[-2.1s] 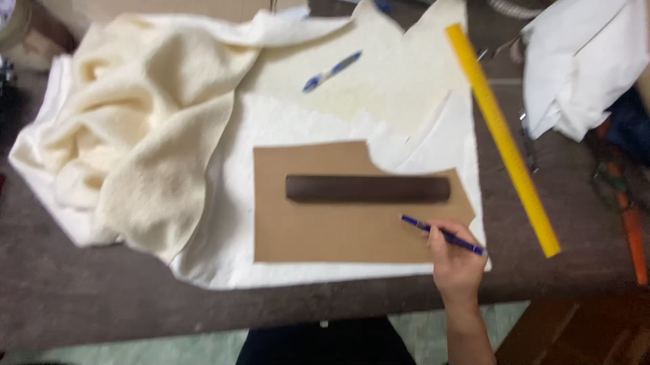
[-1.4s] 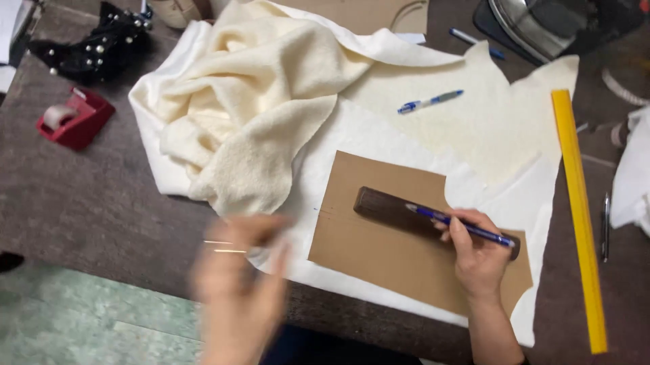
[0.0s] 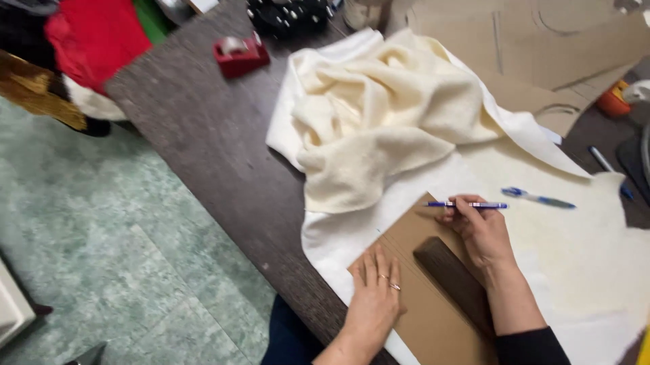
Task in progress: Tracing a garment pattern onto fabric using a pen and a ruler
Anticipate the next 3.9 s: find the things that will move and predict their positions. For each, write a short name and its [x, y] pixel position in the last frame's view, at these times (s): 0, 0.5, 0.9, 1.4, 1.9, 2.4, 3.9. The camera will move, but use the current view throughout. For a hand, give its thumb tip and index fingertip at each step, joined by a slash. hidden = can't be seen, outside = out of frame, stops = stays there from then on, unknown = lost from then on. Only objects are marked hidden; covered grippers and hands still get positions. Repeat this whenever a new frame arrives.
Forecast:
dark blue pen: [467, 205] [474, 205] [456, 211] [402, 244] [461, 286] [503, 207] [485, 202]
left hand: [405, 309]/[395, 258] [403, 310]/[393, 257] [398, 298]/[393, 263] [405, 300]/[398, 271] [377, 282]/[381, 269] [427, 222]/[437, 212] [425, 219]/[442, 204]
right hand: [458, 200]/[455, 200] [463, 207]/[452, 199] [444, 216]/[432, 205] [395, 244]/[386, 238] [446, 269]/[446, 268] [476, 199]/[481, 194] [464, 197]/[461, 195]

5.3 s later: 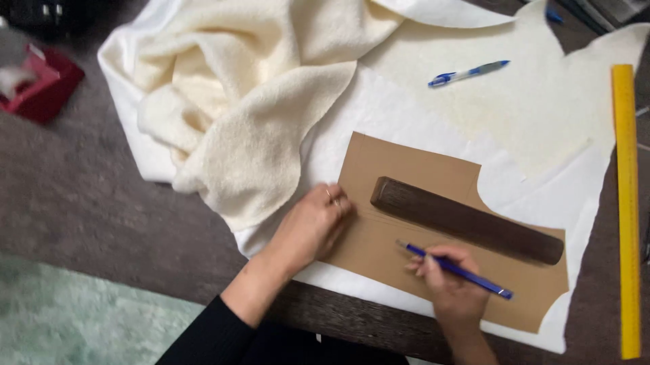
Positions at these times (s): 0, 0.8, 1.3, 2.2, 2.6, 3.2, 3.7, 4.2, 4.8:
dark blue pen: [456, 270] [361, 306] [360, 305] [361, 304] [363, 304] [451, 242] [344, 202] [344, 174] [343, 167]
left hand: [354, 211]/[352, 206] [326, 255]/[342, 246] [326, 256]/[342, 247] [327, 253]/[342, 247] [328, 252]/[341, 247] [346, 258]/[347, 248] [365, 266]/[348, 237] [370, 252]/[359, 246] [378, 245]/[367, 239]
right hand: [428, 257]/[431, 253] [346, 289]/[344, 284] [345, 287]/[344, 284] [346, 286]/[345, 283] [346, 287]/[345, 285] [425, 233]/[434, 229] [333, 211]/[326, 212] [337, 186]/[332, 187] [338, 183]/[335, 186]

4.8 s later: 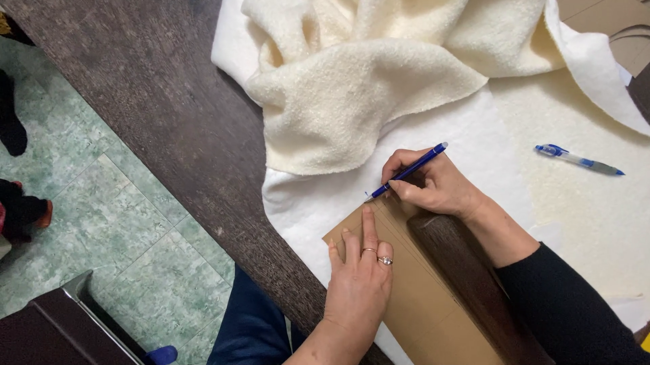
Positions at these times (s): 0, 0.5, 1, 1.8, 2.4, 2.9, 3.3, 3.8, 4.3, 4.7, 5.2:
dark blue pen: [407, 171] [407, 172] [407, 171] [413, 168] [416, 166] [423, 164] [423, 164] [427, 166] [352, 229] stops
left hand: [383, 263]/[376, 251] [384, 262]/[378, 251] [387, 262]/[379, 251] [386, 260]/[379, 249] [386, 260]/[378, 250] [386, 260]/[379, 249] [387, 259]/[379, 250] [387, 262]/[378, 251] [388, 274]/[380, 241] [390, 270]/[385, 236] [391, 270]/[385, 243]
right hand: [392, 183]/[385, 185] [394, 184]/[386, 185] [393, 182]/[385, 183] [400, 178]/[394, 179] [400, 176]/[395, 176] [405, 174]/[401, 175] [403, 174]/[400, 175] [404, 177]/[400, 174] [339, 238]/[331, 234] stops

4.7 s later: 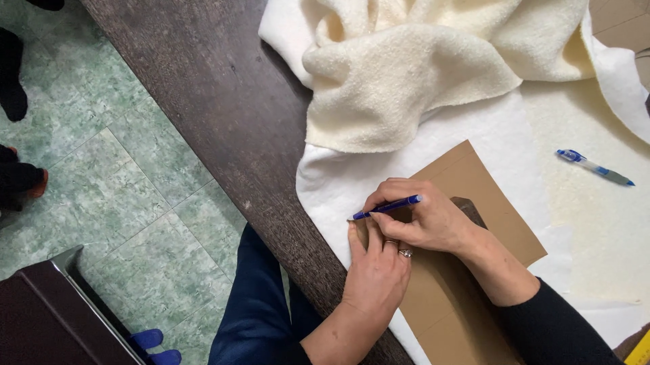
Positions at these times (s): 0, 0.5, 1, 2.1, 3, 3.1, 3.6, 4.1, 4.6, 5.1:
dark blue pen: [385, 208] [385, 208] [389, 203] [403, 193] [414, 186] [419, 182] [432, 174] [438, 172] [442, 170] [442, 167]
left hand: [407, 258]/[404, 225] [407, 259]/[402, 233] [407, 258]/[406, 226] [408, 258]/[406, 228] [409, 256]/[406, 234] [409, 254]/[404, 234] [409, 250]/[404, 234] stops
right hand: [374, 215]/[366, 213] [374, 215]/[367, 212] [378, 209]/[372, 208] [396, 199]/[387, 199] [407, 192]/[396, 192] [413, 189]/[403, 187] [424, 181]/[413, 181] [430, 179]/[421, 179] [433, 176]/[424, 177] [434, 176]/[424, 174]

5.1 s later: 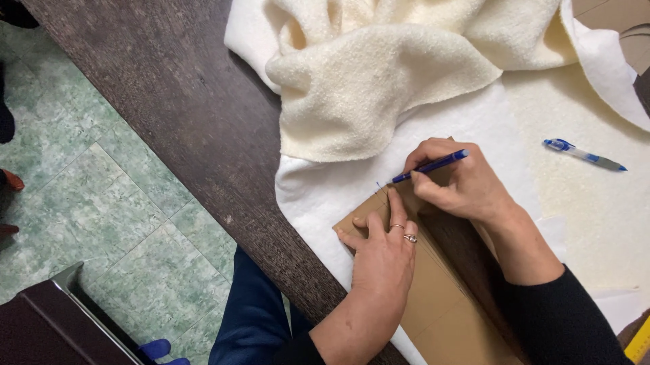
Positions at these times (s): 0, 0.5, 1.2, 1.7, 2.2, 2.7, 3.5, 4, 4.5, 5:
dark blue pen: [428, 167] [445, 155] [471, 149] [449, 155] [460, 148] [466, 141] [473, 137] [486, 128] [494, 124] [508, 118]
left hand: [401, 246]/[404, 223] [396, 241]/[407, 216] [508, 228]/[471, 185] [500, 228]/[460, 197] [496, 233]/[463, 185] [500, 235]/[460, 179] [498, 234]/[451, 196] [498, 234]/[453, 182] stops
right hand: [420, 177]/[409, 176] [436, 164]/[425, 162] [459, 149]/[450, 146] [434, 157]/[428, 155] [447, 156]/[441, 151] [454, 147]/[448, 140] [459, 145]/[453, 139] [471, 133]/[467, 128] [477, 129]/[478, 127] [489, 123]/[488, 119]

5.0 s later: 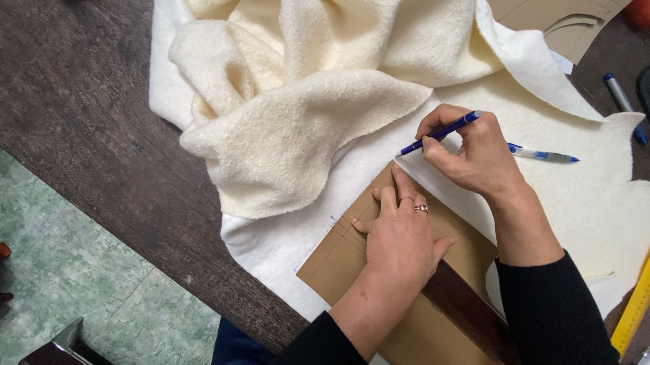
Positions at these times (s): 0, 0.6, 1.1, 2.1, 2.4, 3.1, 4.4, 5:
dark blue pen: [438, 135] [438, 135] [623, 255] [512, 336] [508, 331] [496, 315] outside outside
long dark wooden block: [463, 307] [463, 307] [463, 307] [465, 310] [462, 308] [454, 302] outside [624, 338]
left hand: [451, 246]/[410, 197] [447, 246]/[408, 197] [435, 230]/[401, 209] [377, 305]/[380, 265] [385, 317]/[383, 267] [389, 325]/[397, 273] [391, 324]/[402, 269] [394, 326]/[409, 271]
right hand: [421, 142]/[421, 138] [422, 143]/[420, 138] [597, 246]/[588, 232] [467, 338]/[494, 319] [464, 333]/[491, 315] [450, 322]/[486, 305] [624, 364]/outside [602, 357]/outside

